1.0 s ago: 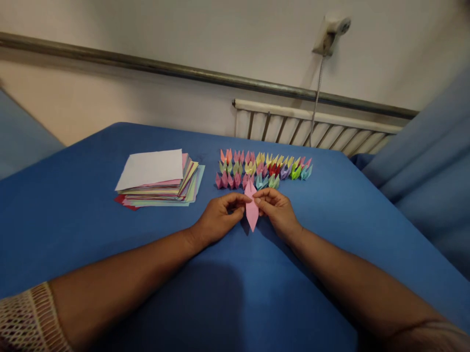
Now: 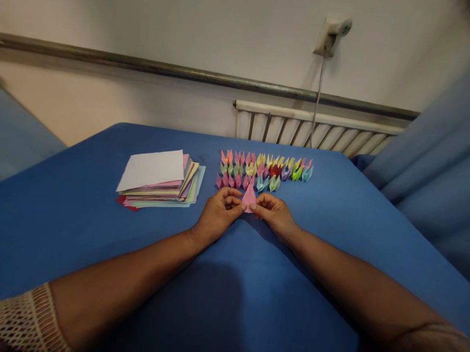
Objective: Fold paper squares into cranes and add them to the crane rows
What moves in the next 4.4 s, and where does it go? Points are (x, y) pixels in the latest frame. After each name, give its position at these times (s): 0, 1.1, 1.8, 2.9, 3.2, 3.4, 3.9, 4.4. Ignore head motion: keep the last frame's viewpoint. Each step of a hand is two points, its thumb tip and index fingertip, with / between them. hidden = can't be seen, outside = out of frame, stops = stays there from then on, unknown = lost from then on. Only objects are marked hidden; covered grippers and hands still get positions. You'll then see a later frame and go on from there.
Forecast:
left hand: (248, 206)/(241, 198) (250, 204)/(243, 196) (247, 205)/(246, 201) (251, 204)/(249, 200) (252, 207)/(246, 201) (252, 208)/(246, 200) (250, 204)/(244, 206) (250, 205)/(245, 208)

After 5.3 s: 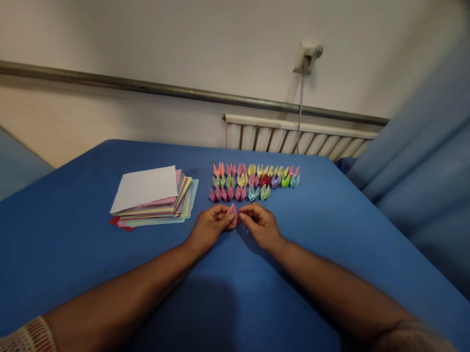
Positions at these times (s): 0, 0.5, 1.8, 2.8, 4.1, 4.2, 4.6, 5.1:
left hand: (239, 214)/(234, 216) (237, 213)/(232, 215) (238, 211)/(232, 215) (233, 215)/(233, 211) (236, 219)/(237, 223) (236, 221)/(237, 227) (244, 222)/(238, 228) (241, 214)/(237, 213)
right hand: (241, 215)/(240, 214) (234, 208)/(234, 210) (238, 208)/(239, 210) (238, 215)/(236, 215) (240, 216)/(235, 217) (239, 217)/(235, 218) (244, 210)/(240, 209) (241, 210)/(240, 207)

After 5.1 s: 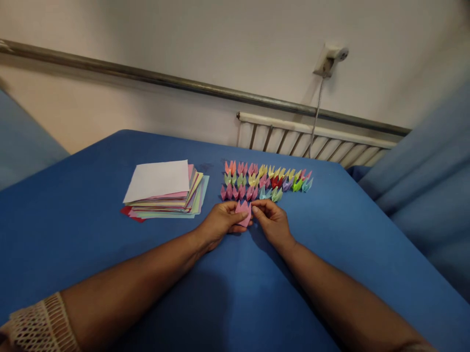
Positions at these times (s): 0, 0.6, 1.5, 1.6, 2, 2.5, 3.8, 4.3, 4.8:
right hand: (253, 209)/(251, 206) (254, 214)/(250, 211) stops

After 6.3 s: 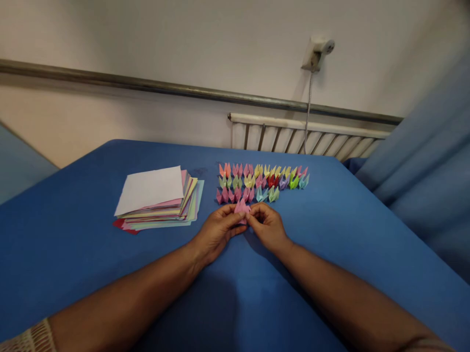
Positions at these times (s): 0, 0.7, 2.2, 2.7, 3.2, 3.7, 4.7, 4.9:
pink paper crane: (242, 211) (243, 214) (246, 211) (247, 210) (246, 212) (247, 206) (250, 229) (250, 229)
left hand: (247, 212)/(245, 210) (250, 215)/(246, 213) (249, 219)/(243, 215) (248, 214)/(246, 202) (244, 215)/(245, 216) (239, 204)/(236, 205) (249, 234)/(246, 235) (247, 231)/(247, 228)
right hand: (246, 215)/(249, 218) (249, 212)/(250, 215) (252, 215)/(252, 215) (253, 213)/(250, 210) (251, 213)/(247, 214) (260, 202)/(260, 203) (254, 235)/(256, 226) (253, 231)/(259, 228)

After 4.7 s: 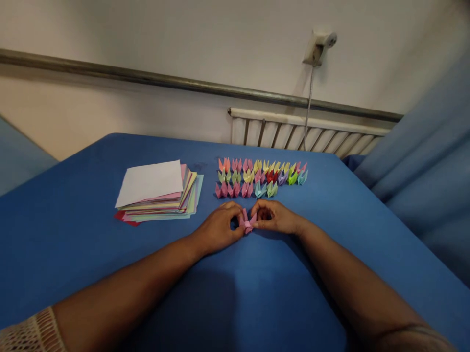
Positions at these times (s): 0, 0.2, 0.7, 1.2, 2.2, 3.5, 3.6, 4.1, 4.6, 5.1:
left hand: (247, 228)/(244, 228) (245, 224)/(245, 222) (246, 223)/(237, 224) (246, 223)/(245, 228) (243, 226)/(242, 229) (245, 218)/(245, 221) (246, 218)/(245, 221) (245, 219)/(249, 219) (244, 225)/(247, 226) (242, 223)/(243, 223)
right hand: (252, 229)/(254, 221) (251, 225)/(256, 222) (248, 219)/(255, 220) (254, 217)/(253, 209) (249, 217)/(249, 211) (254, 221)/(259, 228) (254, 222)/(259, 228) (253, 236)/(257, 230) (258, 226)/(255, 227) (257, 221)/(257, 224)

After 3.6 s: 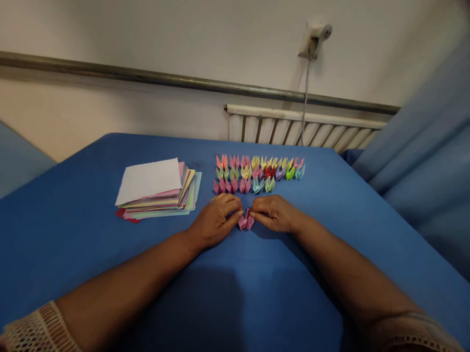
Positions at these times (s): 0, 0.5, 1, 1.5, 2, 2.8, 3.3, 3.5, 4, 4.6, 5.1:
pink paper crane: (246, 221) (248, 222) (247, 218) (245, 216) (244, 216) (266, 207) (280, 181) stops
right hand: (251, 216)/(257, 223) (251, 230)/(255, 224) (256, 221)/(253, 221) (255, 216)/(255, 219) (253, 220)/(252, 217) (274, 207)/(275, 207) (284, 181)/(288, 183) (284, 182)/(286, 184) (284, 183)/(285, 185) (289, 185)/(289, 182) (261, 209)/(261, 207)

